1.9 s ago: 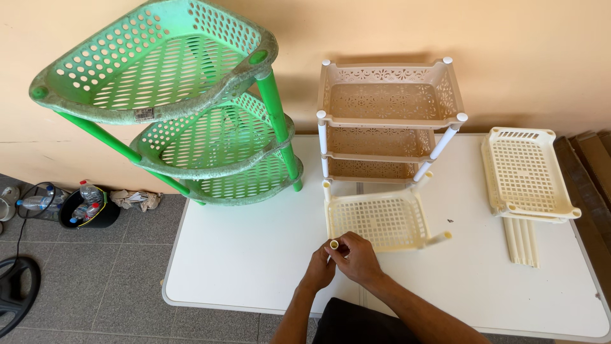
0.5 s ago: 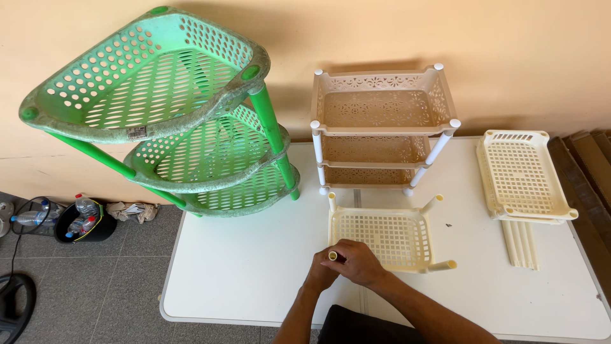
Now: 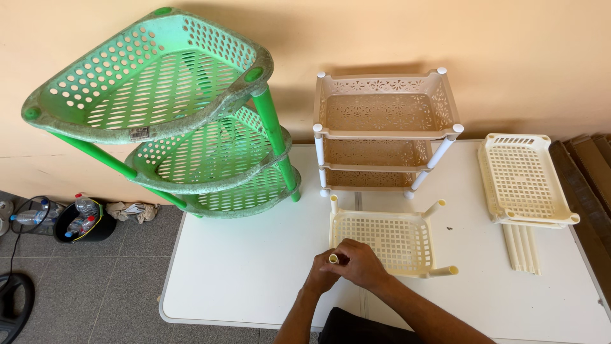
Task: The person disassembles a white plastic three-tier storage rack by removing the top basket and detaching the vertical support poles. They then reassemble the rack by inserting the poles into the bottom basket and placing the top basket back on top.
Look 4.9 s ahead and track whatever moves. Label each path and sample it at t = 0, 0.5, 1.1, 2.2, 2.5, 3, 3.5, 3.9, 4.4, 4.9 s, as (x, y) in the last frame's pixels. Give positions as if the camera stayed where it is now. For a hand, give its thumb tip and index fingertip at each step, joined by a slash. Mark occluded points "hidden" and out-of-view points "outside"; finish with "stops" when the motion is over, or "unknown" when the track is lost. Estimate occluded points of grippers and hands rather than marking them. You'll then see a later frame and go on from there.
cream plastic support pole: (333, 262) (333, 261) (333, 261) hidden hidden hidden (333, 261) (336, 260) (340, 258) (345, 256)
left hand: (345, 263)/(345, 260) (344, 264)/(345, 259) (345, 264)/(345, 260) (344, 263)/(343, 263) (343, 264)/(342, 264) (345, 264)/(344, 262) (345, 265)/(345, 264) (345, 265)/(345, 262) (346, 266)/(345, 261) (344, 282)/(340, 251)
right hand: (324, 270)/(335, 259) (328, 268)/(328, 256) (327, 265)/(328, 258) (327, 263)/(338, 258) (338, 264)/(342, 262) (331, 264)/(341, 263) (332, 275)/(339, 254) (335, 265)/(337, 266) (338, 262)/(336, 265) (351, 253)/(343, 241)

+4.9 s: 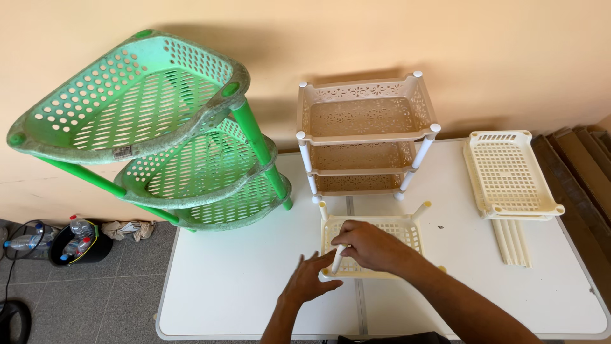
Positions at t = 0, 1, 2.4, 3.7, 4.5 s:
cream plastic support pole: (337, 259) (387, 247) (535, 258) (532, 240) (543, 241)
left hand: (340, 286)/(334, 254) (385, 270)/(394, 257) (534, 276)/(528, 264) (540, 266)/(538, 248) (487, 272)/(489, 253)
right hand: (343, 256)/(335, 245) (383, 215)/(376, 209) (534, 265)/(531, 258) (528, 247)/(530, 247) (482, 244)/(474, 241)

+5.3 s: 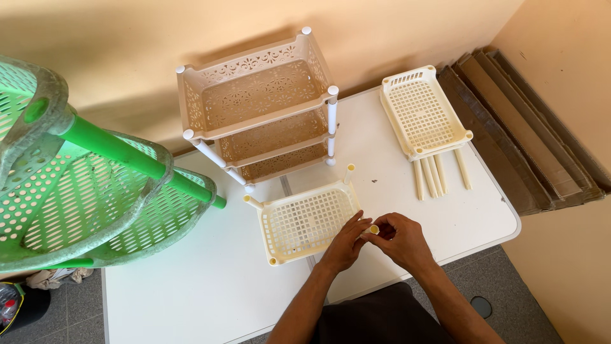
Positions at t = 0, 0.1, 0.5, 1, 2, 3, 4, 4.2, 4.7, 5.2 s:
cream plastic support pole: (369, 231) (369, 231) (368, 231) (368, 230) (368, 230) (368, 214) (363, 214) (365, 212) (415, 203) (418, 183)
left hand: (369, 240)/(373, 225) (368, 239)/(372, 227) (369, 239)/(370, 229) (368, 238)/(371, 229) (370, 240)/(369, 226) (372, 244)/(370, 235) (363, 241)/(370, 230) (363, 237)/(372, 225) (419, 219)/(414, 213) (421, 197)/(416, 192)
right hand: (366, 236)/(375, 226) (365, 236)/(374, 227) (367, 236)/(368, 228) (364, 235)/(373, 229) (366, 240)/(367, 223) (368, 192)/(363, 175) (365, 184)/(357, 176) (368, 192)/(358, 182) (415, 204)/(416, 200) (418, 191)/(423, 189)

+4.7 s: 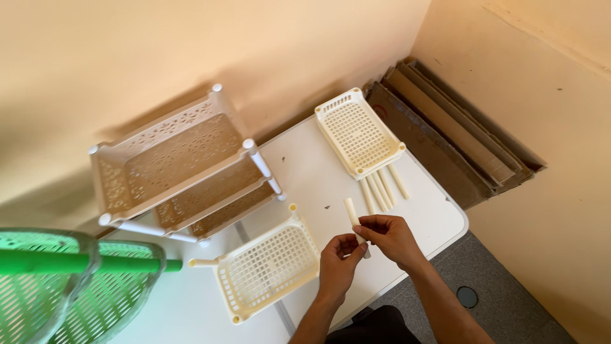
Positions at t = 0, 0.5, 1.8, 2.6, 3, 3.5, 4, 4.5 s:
cream plastic support pole: (357, 227) (365, 201) (368, 193) stops
left hand: (363, 244)/(358, 238) (370, 215)/(365, 210) (359, 212)/(352, 198) (228, 284)/(209, 273) (222, 260)/(206, 250) (216, 258)/(216, 253) stops
right hand: (357, 229)/(359, 224) (367, 209)/(371, 205) (356, 200)/(357, 197) (221, 270)/(219, 258) (198, 272)/(206, 253) (202, 263)/(212, 254) stops

